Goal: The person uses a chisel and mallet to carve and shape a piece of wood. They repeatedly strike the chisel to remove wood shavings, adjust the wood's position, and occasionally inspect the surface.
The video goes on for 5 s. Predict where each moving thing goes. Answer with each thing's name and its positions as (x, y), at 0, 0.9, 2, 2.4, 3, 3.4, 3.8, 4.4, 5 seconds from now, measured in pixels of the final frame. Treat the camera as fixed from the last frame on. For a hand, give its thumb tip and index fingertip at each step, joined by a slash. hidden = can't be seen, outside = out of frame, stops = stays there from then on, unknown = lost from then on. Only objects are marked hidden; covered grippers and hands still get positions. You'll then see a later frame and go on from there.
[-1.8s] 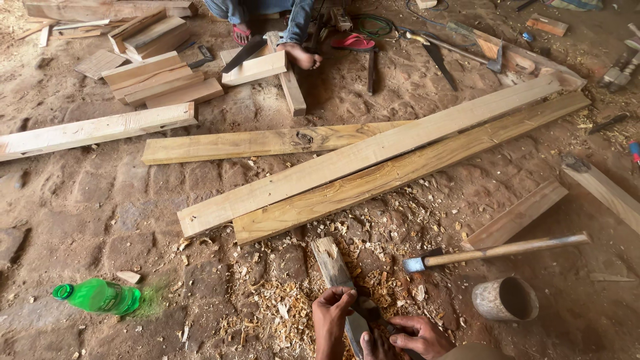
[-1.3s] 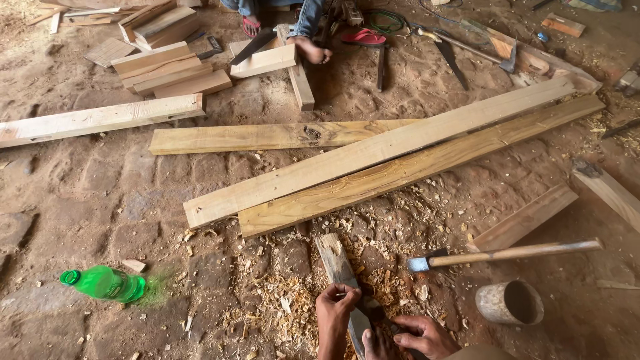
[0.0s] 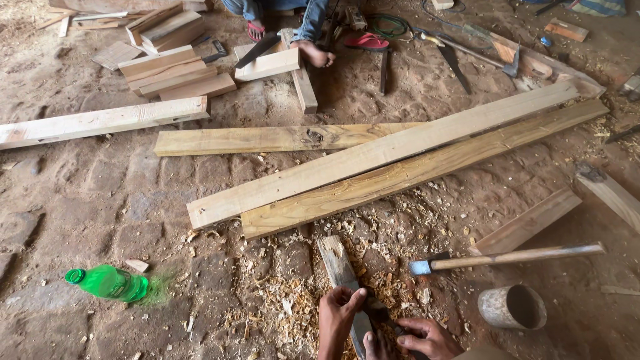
right hand: (406, 340)/(401, 324) (404, 348)/(400, 336) (403, 340)/(396, 332) (406, 344)/(398, 329) (406, 348)/(403, 333) (408, 350)/(401, 330) (410, 347)/(401, 335) (406, 346)/(396, 337) (405, 351)/(396, 345)

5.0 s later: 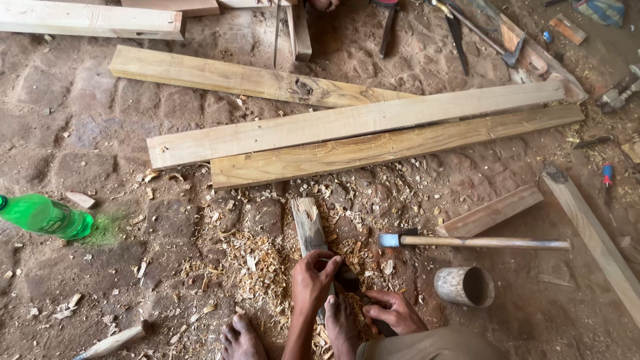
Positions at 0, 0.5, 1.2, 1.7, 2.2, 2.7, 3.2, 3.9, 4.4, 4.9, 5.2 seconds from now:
wide chisel with dark handle: (364, 298) (361, 302) (364, 299) (374, 290) (381, 294) (377, 288) (356, 279) (356, 271) (357, 281) (358, 281) (352, 252)
left hand: (336, 261)/(331, 259) (334, 262)/(325, 255) (328, 267)/(311, 260) (337, 265)/(342, 272) (347, 269)/(340, 262) (326, 287)/(328, 277) (333, 308)/(327, 302) (340, 300)/(312, 279) (340, 308)/(313, 287) (340, 306)/(314, 286) (335, 288)/(312, 265)
right hand: (368, 310)/(359, 303) (367, 313)/(359, 308) (368, 310)/(363, 301) (376, 301)/(383, 289) (385, 302)/(389, 288) (384, 297)/(384, 271) (356, 280)/(327, 275) (351, 273)/(325, 274) (347, 279)/(325, 279) (347, 278)/(326, 279) (347, 258)/(323, 258)

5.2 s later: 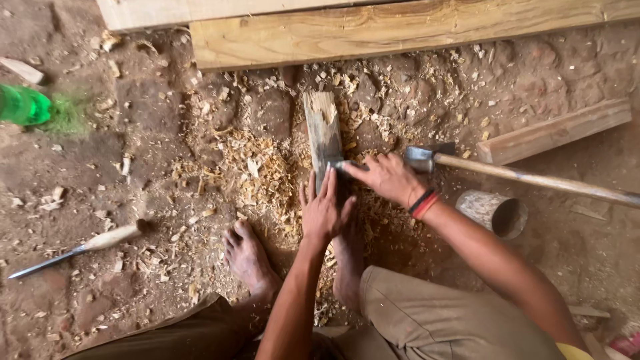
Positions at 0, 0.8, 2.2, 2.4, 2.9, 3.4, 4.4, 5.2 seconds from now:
wide chisel with dark handle: (378, 164) (378, 158) (379, 172) (378, 174) (377, 176) (375, 158) (370, 205) (377, 187)
left hand: (353, 201)/(330, 173) (352, 190)/(330, 164) (356, 208)/(337, 177) (354, 208)/(335, 178) (351, 208)/(332, 180) (347, 188)/(330, 161) (340, 231)/(322, 204) (335, 152)/(339, 150)
right hand: (370, 169)/(343, 167) (375, 162)/(345, 153) (380, 167)/(347, 165) (378, 164)/(343, 166) (375, 175)/(344, 171) (373, 162)/(340, 156) (362, 199)/(333, 196) (369, 183)/(363, 187)

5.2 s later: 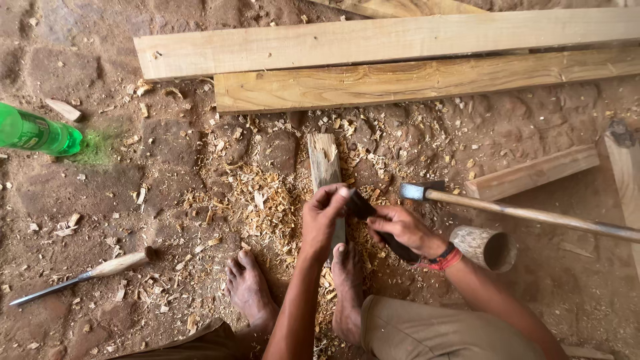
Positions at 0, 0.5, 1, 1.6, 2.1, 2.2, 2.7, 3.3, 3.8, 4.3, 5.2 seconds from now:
wide chisel with dark handle: (380, 225) (386, 237) (390, 243) (392, 247) (394, 236) (396, 236) (388, 270) (386, 268) (369, 224) (363, 219) (365, 226)
left hand: (343, 194)/(346, 193) (347, 211)/(346, 204) (346, 213)/(346, 208) (350, 220)/(348, 213) (323, 223)/(322, 218) (320, 228)/(319, 225) (366, 241)/(354, 225) (346, 241)/(339, 229) (326, 251)/(318, 240) (349, 263)/(332, 231) (358, 263)/(331, 229)
right hand: (372, 222)/(366, 226) (380, 237)/(371, 238) (385, 241)/(379, 245) (383, 245)/(378, 250) (387, 231)/(379, 232) (383, 233)/(378, 231) (367, 265)/(368, 271) (375, 251)/(374, 265) (352, 234)/(340, 220) (358, 225)/(330, 219) (357, 220)/(324, 222)

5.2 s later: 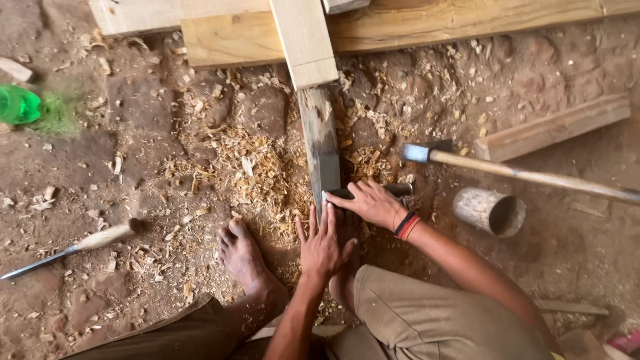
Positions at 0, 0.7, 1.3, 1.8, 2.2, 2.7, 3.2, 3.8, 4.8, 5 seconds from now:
wide chisel with dark handle: (366, 193) (360, 192) (366, 175) (391, 222) (389, 224) (402, 206) (413, 203) (399, 187) (369, 195) (369, 195)
left hand: (355, 232)/(329, 195) (347, 234)/(320, 203) (305, 150)/(307, 141) (352, 184)/(339, 167) (357, 192)/(334, 159) (341, 185)/(349, 187) (351, 204)/(351, 193) (342, 204)/(344, 196) (350, 223)/(335, 205) (354, 227)/(338, 202)
right hand: (357, 185)/(322, 187) (355, 191)/(320, 195) (360, 170)/(348, 150) (376, 214)/(358, 189) (379, 216)/(361, 198) (372, 215)/(368, 191) (373, 216)/(375, 195) (384, 184)/(378, 171) (384, 199)/(355, 192) (389, 196)/(355, 192)

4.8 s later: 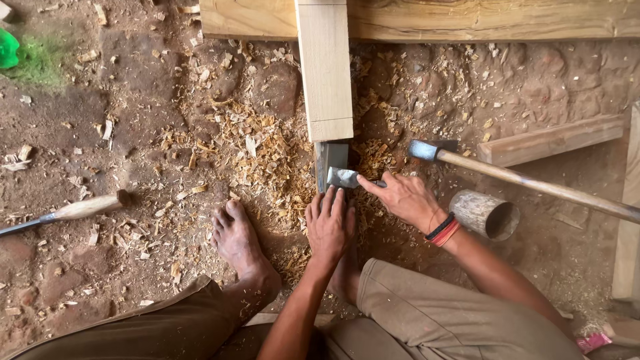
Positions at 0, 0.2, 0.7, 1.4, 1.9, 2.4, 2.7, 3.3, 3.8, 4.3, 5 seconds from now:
wide chisel with dark handle: (372, 182) (371, 183) (371, 183) (373, 171) (389, 185) (391, 215) (401, 217) (410, 220) (429, 208) (438, 206) (440, 197)
left hand: (350, 208)/(336, 189) (354, 213)/(339, 187) (354, 212)/(335, 186) (356, 199)/(334, 173) (310, 167)/(318, 164) (356, 178)/(365, 176) (363, 192)/(358, 182) (371, 194)/(368, 183) (361, 187)/(366, 194) (369, 205)/(369, 190) (336, 197)/(337, 184)
right hand: (386, 188)/(359, 178) (391, 185)/(358, 178) (392, 188)/(358, 178) (385, 172)/(360, 165) (389, 200)/(375, 181) (397, 230)/(383, 221) (406, 233)/(390, 223) (416, 234)/(402, 226) (420, 214)/(413, 195) (434, 210)/(421, 193) (426, 197)/(430, 182)

